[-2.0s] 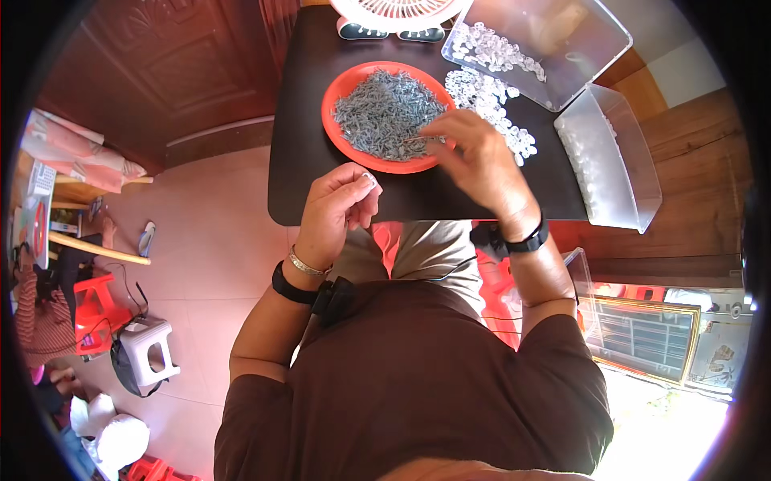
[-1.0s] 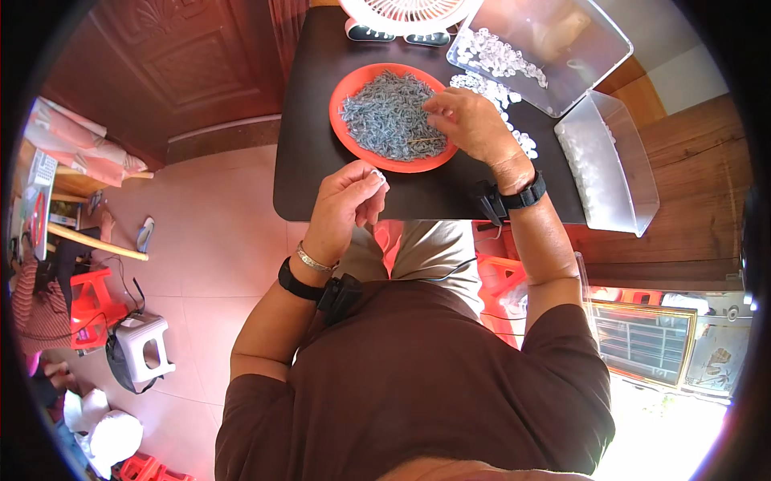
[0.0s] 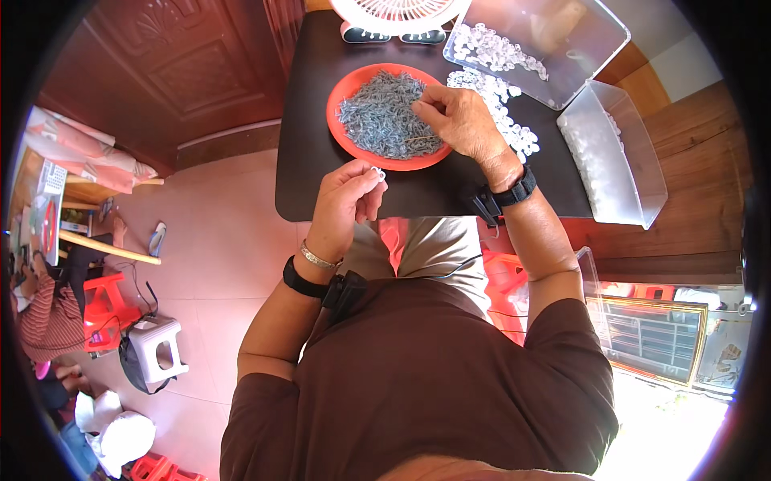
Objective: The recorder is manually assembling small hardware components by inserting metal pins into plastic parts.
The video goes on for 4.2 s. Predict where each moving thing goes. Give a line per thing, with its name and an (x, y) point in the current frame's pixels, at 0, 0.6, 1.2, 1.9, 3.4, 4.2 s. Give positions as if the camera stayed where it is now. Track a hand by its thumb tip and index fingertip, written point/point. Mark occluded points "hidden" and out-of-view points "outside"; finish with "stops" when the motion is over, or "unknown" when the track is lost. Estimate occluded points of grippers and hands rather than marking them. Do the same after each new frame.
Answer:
right hand: (419, 109)/(427, 111) (412, 131)/(410, 139) (399, 163)/(399, 171) (398, 170)/(398, 170) (492, 144)/(492, 141) (482, 153)/(486, 145)

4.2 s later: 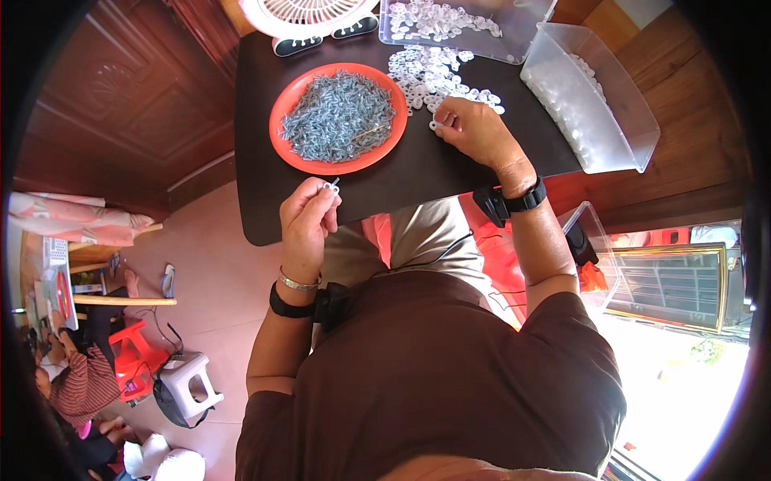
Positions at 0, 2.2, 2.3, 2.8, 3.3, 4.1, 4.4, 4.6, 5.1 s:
white two-hole plastic part: (331, 189) (332, 192) (333, 191) (333, 191) (345, 185) (350, 192) stops
white oval plastic cap: (434, 125) (426, 122) (425, 123) (422, 122) (351, 174) (357, 174) stops
small grey metal pin: (336, 182) (336, 186) (338, 184) (338, 184) (343, 184) (351, 184) stops
left hand: (324, 188)/(336, 202) (325, 193)/(336, 205) (325, 192)/(336, 205) (328, 193)/(337, 202) (339, 187)/(359, 197) (346, 193)/(352, 206) stops
right hand: (442, 129)/(445, 119) (435, 122)/(429, 113) (431, 125)/(426, 116) (431, 127)/(425, 116) (362, 168)/(364, 164) (371, 167)/(367, 162) (369, 172)/(367, 168) (368, 175)/(365, 168) (368, 181)/(363, 172)

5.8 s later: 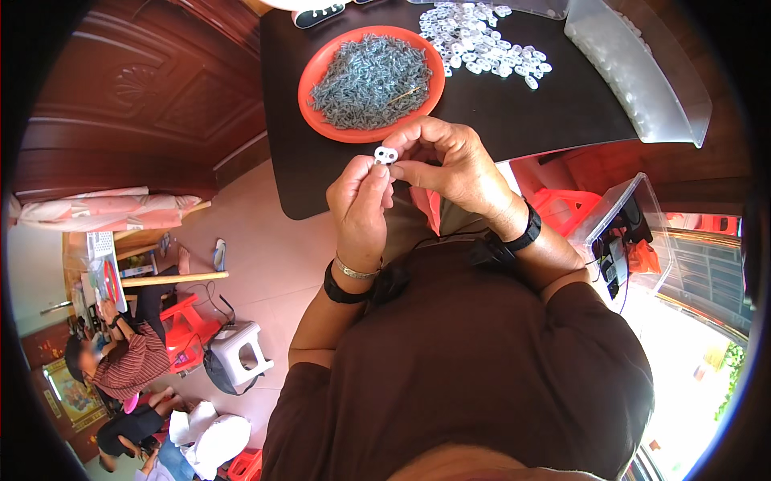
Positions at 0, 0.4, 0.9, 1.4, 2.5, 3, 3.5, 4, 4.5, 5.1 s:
white oval plastic cap: (385, 154) (387, 154) (389, 162) (386, 173) hidden hidden hidden hidden hidden hidden
left hand: (379, 165)/(392, 178) (380, 165)/(395, 173) (377, 161)/(393, 171) (365, 169)/(381, 186) (356, 167)/(377, 174) (365, 170)/(383, 179) unknown
right hand: (395, 170)/(389, 149) (396, 180)/(392, 153) (393, 183)/(386, 156) (381, 194)/(376, 162) unknown

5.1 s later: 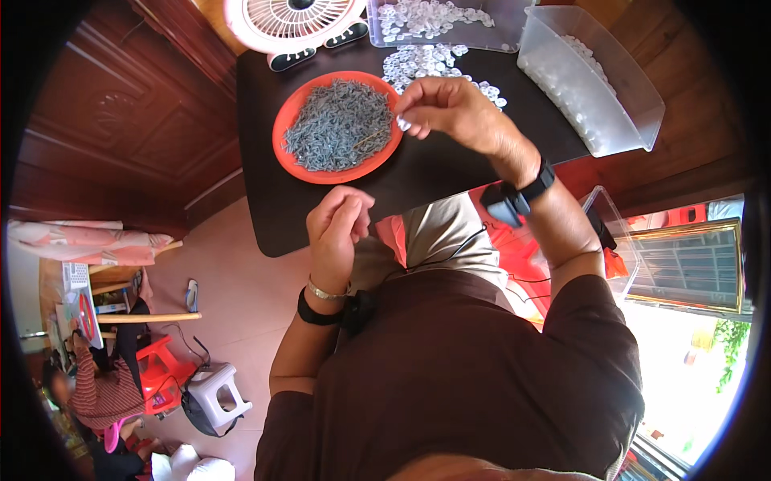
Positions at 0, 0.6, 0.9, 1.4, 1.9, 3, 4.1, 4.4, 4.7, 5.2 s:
white two-hole plastic part: (402, 123) (365, 177) (363, 186) (360, 195) (346, 194) (341, 188) (362, 202) stops
left hand: (354, 197)/(370, 205) (357, 186)/(376, 195) (351, 187)/(369, 198) (347, 194)/(366, 190) (334, 194)/(349, 198) (338, 189)/(346, 202) (360, 204)/(362, 214) (361, 206)/(366, 214) (359, 205)/(367, 214) (354, 202)/(359, 213)
right hand: (405, 118)/(399, 116) (372, 174)/(364, 172) (372, 189)/(367, 184) (367, 206)/(352, 186) (366, 173)/(352, 166) (349, 127)/(347, 124) (366, 193)/(372, 192) (366, 197)/(374, 196) (365, 198)/(372, 194) (428, 110)/(437, 102)

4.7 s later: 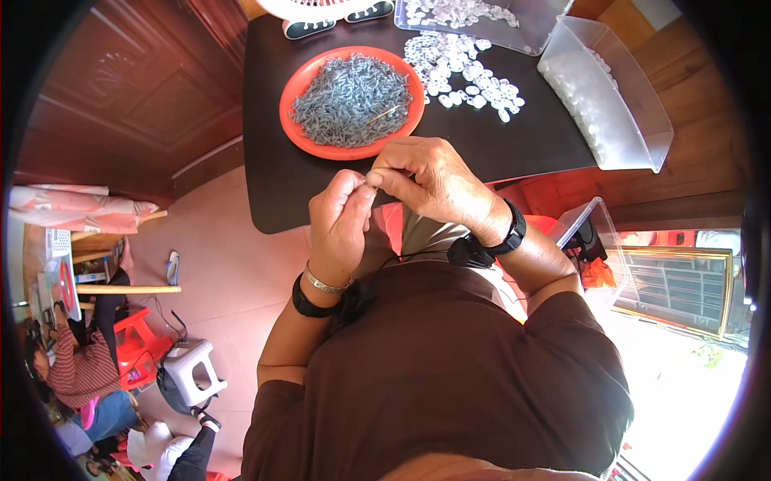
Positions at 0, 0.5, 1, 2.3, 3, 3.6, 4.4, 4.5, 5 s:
white two-hole plastic part: (369, 184) (367, 183) (366, 183) (366, 184) (369, 184) (369, 186) (377, 190) stops
white oval plastic cap: hidden hidden hidden (383, 160) (374, 167) (370, 175) (377, 181) (380, 184) (380, 191)
left hand: (367, 186)/(374, 196) (362, 182)/(366, 195) (361, 184)/(366, 194) (360, 184)/(365, 196) (367, 186)/(369, 199) (364, 184)/(371, 197) (368, 178)/(377, 194) (365, 177)/(375, 192) (364, 186)/(369, 211)
right hand: (376, 179)/(383, 176) (444, 98)/(453, 92) (453, 95)/(451, 95) (396, 162)/(392, 154) (388, 170)/(382, 158) (379, 190)/(374, 173) (377, 201)/(372, 175) (375, 200)/(371, 170) (373, 210)/(373, 185)

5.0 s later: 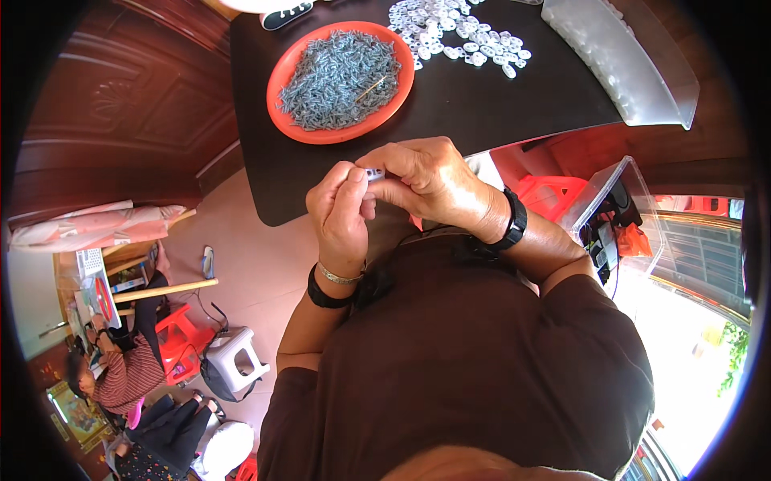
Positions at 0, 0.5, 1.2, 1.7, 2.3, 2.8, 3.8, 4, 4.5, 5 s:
white two-hole plastic part: (375, 177) (407, 112) hidden hidden hidden hidden hidden hidden hidden hidden
white oval plastic cap: (375, 172) (407, 108) hidden hidden hidden hidden hidden hidden hidden hidden
white two-hole plastic part: hidden hidden hidden hidden (368, 147) (340, 148) (337, 147) (338, 147) (339, 149) (354, 157)
left hand: (356, 169)/(367, 194) (352, 168)/(369, 180) (355, 166)/(370, 177) (355, 165)/(371, 177) (375, 149)/(379, 159) (344, 154)/(354, 164) (329, 149)/(347, 155) (331, 149)/(350, 157) (332, 151)/(342, 167) (353, 162)/(362, 169)
right hand: (370, 192)/(365, 167) (409, 130)/(409, 100) (472, 44)/(469, 35) (465, 50)/(465, 43) (376, 141)/(372, 135) (347, 87)/(339, 73) (337, 63)/(339, 56) (338, 57)/(336, 49) (342, 65)/(337, 56) (362, 134)/(359, 126)

